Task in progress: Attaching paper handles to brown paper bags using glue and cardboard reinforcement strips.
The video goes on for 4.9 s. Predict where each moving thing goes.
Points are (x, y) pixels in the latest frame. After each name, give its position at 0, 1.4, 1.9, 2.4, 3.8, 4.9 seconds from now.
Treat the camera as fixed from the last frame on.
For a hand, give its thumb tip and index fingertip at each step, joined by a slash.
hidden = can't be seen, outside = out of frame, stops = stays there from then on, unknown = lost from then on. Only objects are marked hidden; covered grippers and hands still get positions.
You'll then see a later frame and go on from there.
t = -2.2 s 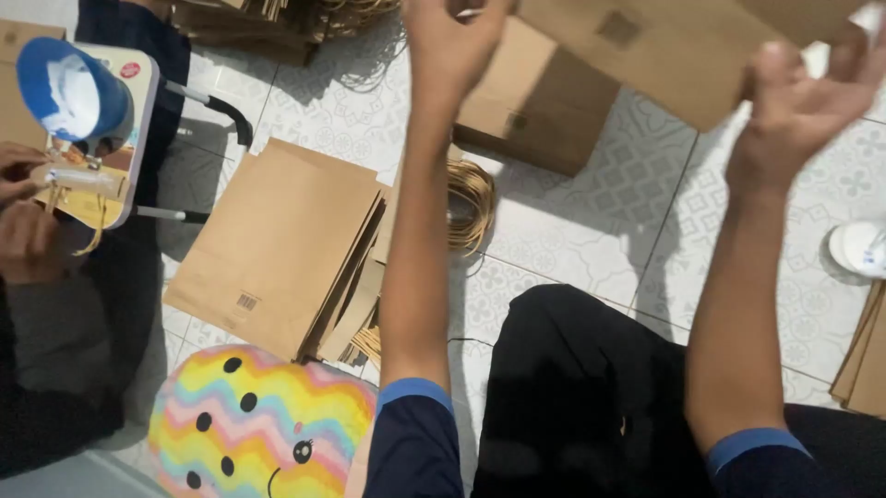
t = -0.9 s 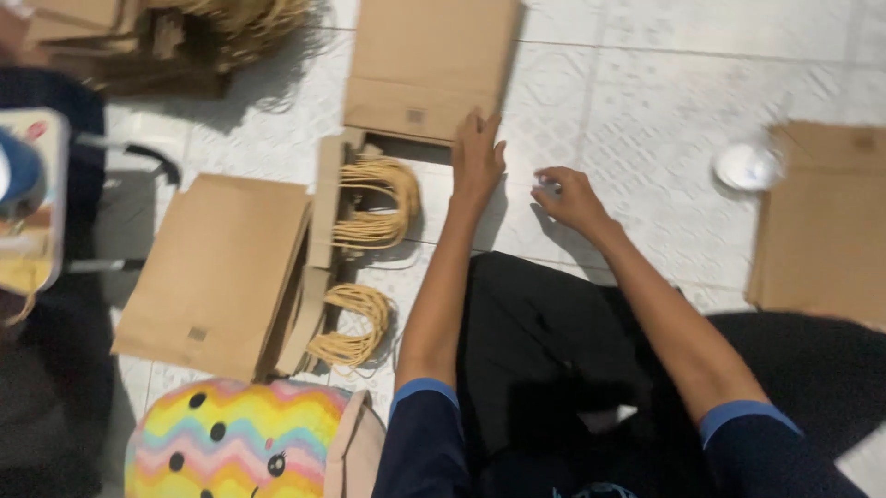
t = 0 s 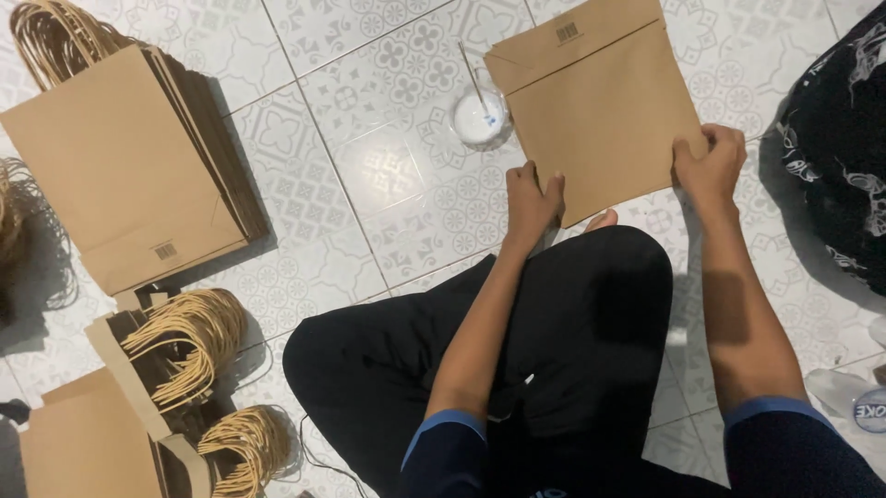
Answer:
flat brown paper bag: (598, 108) (367, 146) stops
paper handle with cardboard strip: hidden hidden hidden hidden (104, 335) (353, 123)
left hand: (557, 177)/(533, 164) (360, 211)/(335, 192) (197, 302)/(177, 299) (161, 345)/(132, 343) (138, 354)/(104, 351) (330, 212)/(317, 198)
right hand: (684, 142)/(703, 129) (442, 191)/(451, 169) (403, 209)/(403, 187) (178, 321)/(148, 302) (136, 327)/(132, 325) (391, 130)/(384, 132)

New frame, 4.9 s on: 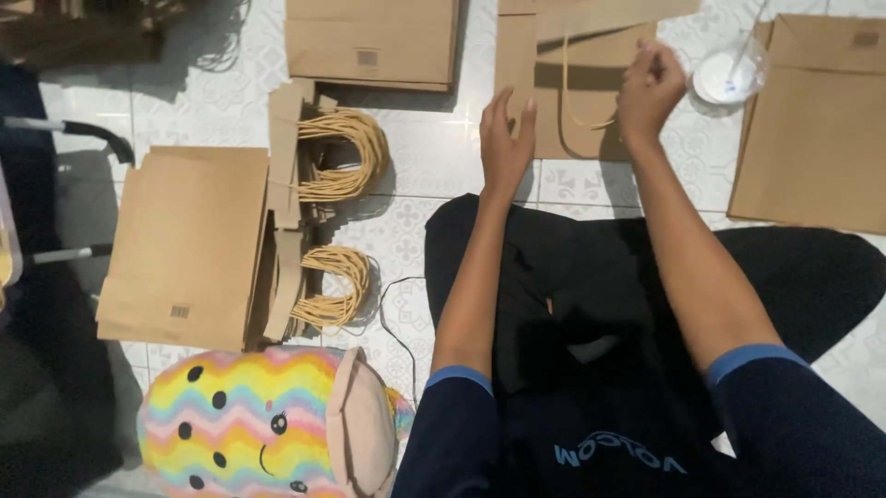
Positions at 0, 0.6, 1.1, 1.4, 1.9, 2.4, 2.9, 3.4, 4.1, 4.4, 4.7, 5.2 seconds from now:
flat brown paper bag: (574, 83) (590, 72) (582, 62) stops
paper handle with cardboard strip: (609, 25) (599, 77) (597, 85) (603, 78) (561, 132) (561, 97) (591, 88) (592, 77) (596, 73) (598, 77) (605, 78) (649, 89)
paper handle with cardboard strip: (604, 30) (593, 51) (586, 67) (582, 76) stops
thin wooden glue brush: (745, 44) (745, 44) (745, 44) (745, 44) (745, 44) (745, 44) (717, 23) (734, 49) (744, 55) (750, 55) (775, 39) (753, 47)
left hand: (532, 108)/(513, 91) (548, 174)/(539, 138) (555, 178)/(546, 145) (564, 166)/(543, 143) (523, 139)/(525, 126) (530, 124)/(523, 105) (562, 113)/(568, 91) (553, 89)/(564, 88) (553, 87)/(563, 93) (552, 89)/(564, 94) (560, 90)/(569, 96) (603, 102)/(603, 109)
right hand: (648, 48)/(635, 48) (612, 130)/(629, 123) (629, 117)/(632, 126) (637, 115)/(637, 124) (603, 188)/(608, 184) (744, 68)/(747, 60) (710, 39)/outside (755, 32)/(771, 18) (749, 52)/(760, 36) (761, 48)/(773, 35) (802, 27)/(833, 17) (784, 35)/(810, 31)

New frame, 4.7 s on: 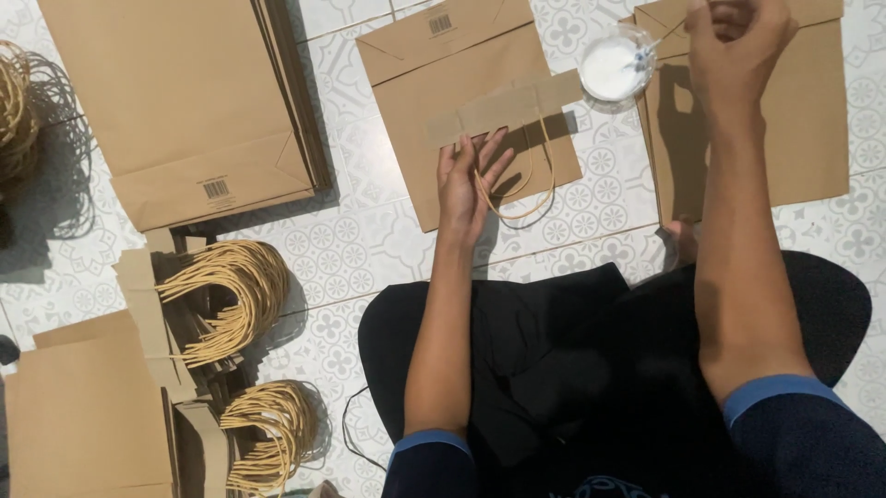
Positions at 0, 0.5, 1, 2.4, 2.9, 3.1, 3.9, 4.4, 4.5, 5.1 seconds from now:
paper handle with cardboard strip: (507, 113) (555, 113) (560, 108) stops
thin wooden glue brush: (673, 30) (645, 65) (617, 92) (608, 87) (614, 82) (660, 57) (582, 110) (600, 97) stops
left hand: (463, 140)/(476, 140) (512, 141)/(516, 143) (522, 141)/(526, 142) (526, 140)/(506, 101) (526, 141)/(503, 103) (525, 143)/(502, 105) (533, 143)/(506, 103) stops
right hand: (698, 8)/outside (675, 39)/(701, 29) (646, 69)/(676, 61) (614, 79)/(641, 65) (617, 78)/(645, 65) (672, 44)/(695, 42) (581, 109)/(602, 95) (598, 91)/(618, 83) (604, 93)/(630, 81) (603, 90)/(621, 80)

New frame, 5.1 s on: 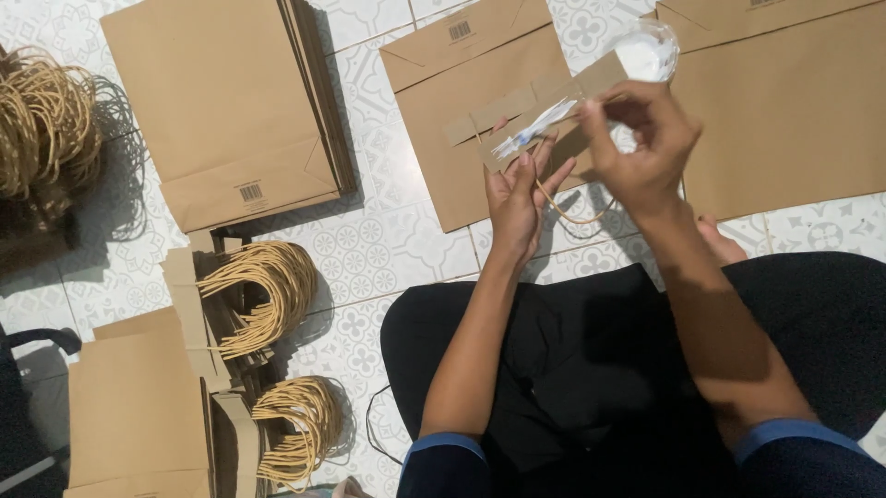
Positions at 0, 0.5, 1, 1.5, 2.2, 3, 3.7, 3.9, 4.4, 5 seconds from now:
paper handle with cardboard strip: (555, 118) (552, 117) (549, 118) (552, 117) (545, 117) (543, 118) (546, 117) (544, 117) (541, 118) (534, 117)
thin wooden glue brush: (581, 112) (584, 107) (577, 109) (592, 100) (639, 71) (644, 65) (657, 63) (667, 56) (582, 101) (666, 57)
left hand: (527, 156)/(508, 121) (524, 156)/(503, 120) (523, 157)/(502, 121) (523, 157)/(505, 121) (515, 156)/(496, 121) (514, 157)/(491, 122) (511, 156)/(493, 124) (510, 158)/(495, 126) (513, 158)/(492, 123) (508, 159)/(485, 123)
right hand: (589, 104)/(605, 94) (603, 98)/(622, 74) (597, 98)/(617, 73) (609, 93)/(629, 63) (660, 61)/(682, 35) (674, 48)/(704, 28) (684, 47)/(718, 20) (699, 45)/(729, 20) (597, 95)/(618, 73) (689, 46)/(723, 32)

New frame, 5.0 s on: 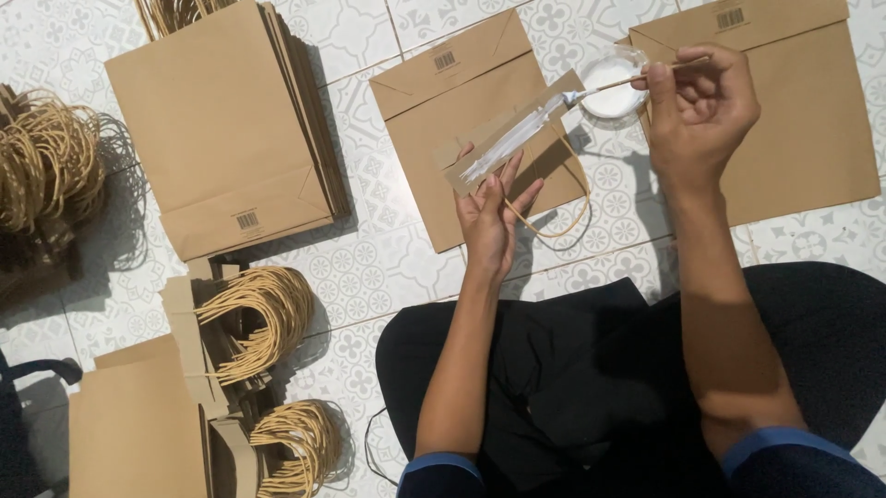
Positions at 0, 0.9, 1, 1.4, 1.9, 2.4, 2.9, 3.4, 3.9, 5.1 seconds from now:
paper handle with cardboard strip: (518, 138) (517, 140) (519, 138) (516, 140) (519, 140) (518, 142) (519, 142) (514, 145) (516, 145) (595, 69)
thin wooden glue brush: (634, 79) (599, 100) (595, 102) (581, 112) (545, 139) (565, 125) (545, 138) (595, 104) (613, 94) hidden
left hand: (494, 178)/(472, 145) (495, 178)/(473, 147) (494, 177)/(472, 146) (494, 178)/(473, 148) (499, 177)/(479, 150) (498, 176)/(477, 150) (499, 177)/(477, 151) (494, 179)/(474, 150) (493, 180)/(473, 150) (469, 245)/(440, 192)
right hand: (654, 69)/(683, 55) (600, 97)/(615, 89) (599, 99)/(621, 89) (581, 111)/(598, 100) (545, 128)/(563, 123) (559, 118)/(573, 116) (551, 124)/(568, 115) (606, 94)/(625, 79) (633, 80)/(651, 70) (602, 99)/(589, 96)

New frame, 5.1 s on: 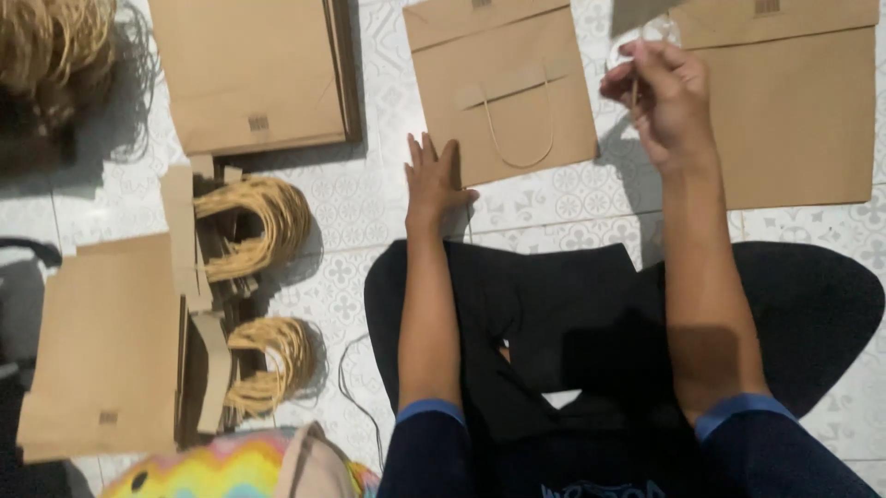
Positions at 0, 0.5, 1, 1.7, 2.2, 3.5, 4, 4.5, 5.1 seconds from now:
flat brown paper bag: (500, 83) (503, 86) (515, 70) (456, 49) (463, 68) (470, 68) stops
paper handle with cardboard strip: (641, 19) (678, 33) (679, 23) (517, 158) (523, 133) (544, 162) stops
left hand: (473, 200)/(454, 142) (487, 172)/(467, 140) (485, 146)/(513, 120) (436, 107)/(456, 72) (470, 121)/(475, 94) (501, 143)/(493, 114) stops
right hand: (642, 51)/(628, 49) (658, 69)/(643, 68) (650, 71)/(637, 67) (541, 197)/(536, 203) (512, 166)/(518, 189) (594, 153)/(586, 150) stops

